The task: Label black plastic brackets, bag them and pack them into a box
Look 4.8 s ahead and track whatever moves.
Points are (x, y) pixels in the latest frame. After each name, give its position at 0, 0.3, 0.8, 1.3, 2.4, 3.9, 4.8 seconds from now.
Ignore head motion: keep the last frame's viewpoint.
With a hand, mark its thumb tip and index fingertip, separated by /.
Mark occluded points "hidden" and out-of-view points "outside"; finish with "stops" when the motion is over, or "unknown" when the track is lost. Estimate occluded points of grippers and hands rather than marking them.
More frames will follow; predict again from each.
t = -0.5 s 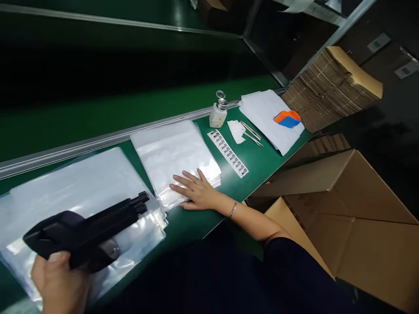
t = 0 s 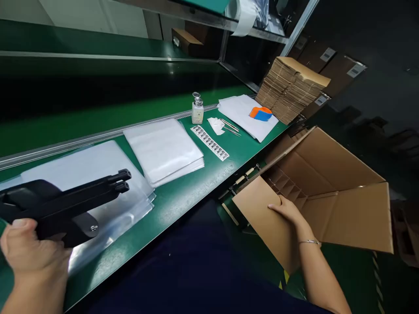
black plastic bracket: hidden hidden (113, 186) (82, 208) (115, 185) (96, 199) (83, 198)
large open cardboard box: (314, 201) (313, 202) (224, 188) stops
right hand: (271, 202)/(275, 198) (260, 199)/(266, 199) (203, 171)/(203, 165) (116, 174)/(127, 178) (133, 189)/(133, 167) (138, 175)/(137, 173) (129, 171)/(126, 168)

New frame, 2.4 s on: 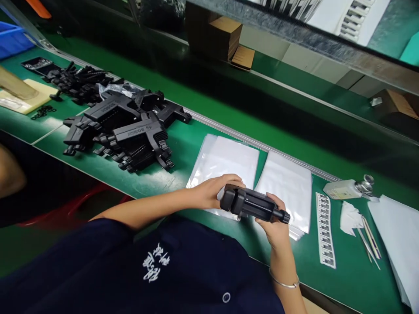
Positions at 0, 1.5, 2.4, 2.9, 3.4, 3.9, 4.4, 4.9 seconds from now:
black plastic bracket: (252, 203) (238, 199) (236, 193) (244, 191) (235, 176) (257, 198) (254, 209) (254, 204)
left hand: (232, 210)/(243, 185) (224, 210)/(226, 184) (227, 183)/(227, 173) (231, 179)/(233, 174) (217, 157)/(224, 165) (249, 201)/(256, 173) (257, 192)/(262, 181) (237, 202)/(245, 173)
right hand: (254, 215)/(264, 195) (267, 211)/(263, 204) (270, 208)/(263, 195) (268, 198)/(262, 199) (243, 213)/(241, 200) (271, 201)/(262, 193) (259, 205)/(248, 197) (276, 219)/(268, 199)

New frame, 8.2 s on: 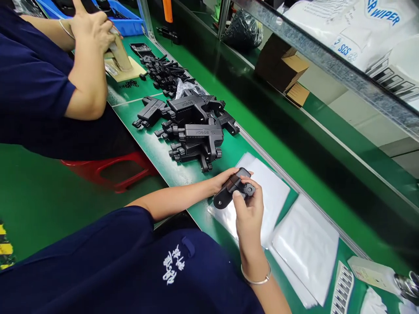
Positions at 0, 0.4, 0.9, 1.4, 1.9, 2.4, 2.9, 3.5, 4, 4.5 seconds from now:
black plastic bracket: (232, 188) (231, 186) (232, 189) (232, 188) (230, 187) (230, 187) (231, 191) (233, 191) (232, 193) (240, 214)
left hand: (241, 171)/(254, 174) (240, 170)/(253, 173) (242, 170)/(252, 174) (243, 171)/(251, 175) (242, 170)/(248, 179) (242, 171)/(253, 175) (242, 175)/(253, 178) (242, 172)/(251, 176) (242, 174)/(249, 180) (245, 197)/(254, 185)
right hand: (237, 192)/(241, 182) (236, 191)/(236, 177) (254, 185)/(243, 186) (259, 184)/(247, 176) (242, 185)/(244, 171) (238, 192)/(243, 178) (240, 205)/(246, 190) (252, 188)/(252, 189) (247, 196)/(248, 183) (260, 205)/(260, 192)

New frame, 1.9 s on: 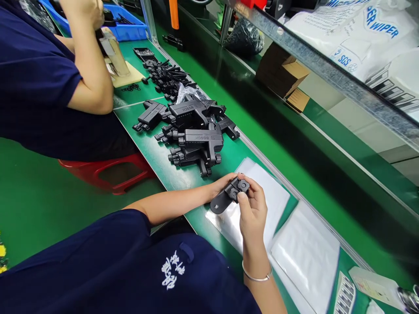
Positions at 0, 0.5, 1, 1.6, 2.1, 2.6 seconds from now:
black plastic bracket: (229, 193) (229, 194) (230, 197) (232, 197) (231, 199) (239, 223)
left hand: (242, 176)/(248, 184) (241, 177)/(253, 181) (242, 180)/(252, 184) (242, 178)/(251, 182) (241, 179)/(248, 186) (245, 206)/(254, 192)
right hand: (241, 192)/(244, 178) (238, 200)/(242, 185) (239, 213)/(245, 198) (251, 196)/(251, 197) (246, 204)/(247, 191) (259, 214)/(259, 201)

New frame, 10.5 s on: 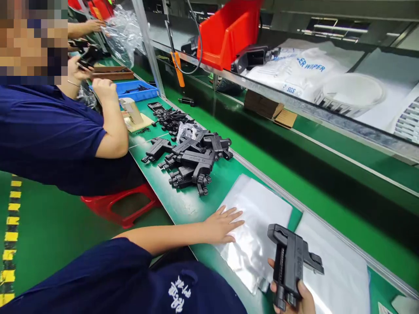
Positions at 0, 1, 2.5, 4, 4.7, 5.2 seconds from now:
black plastic bracket: (290, 262) (248, 241) (230, 235) (302, 274) (241, 200) (243, 195)
left hand: (235, 242)/(245, 222) (241, 223)/(240, 207) (233, 209)/(246, 216) (257, 231)/(264, 213) (237, 188)/(234, 188) (240, 185)/(236, 185)
right hand: (296, 276)/(277, 261) (284, 258)/(262, 253) outside (319, 289)/(307, 280) (266, 245)/(274, 233) (290, 256)/(288, 238)

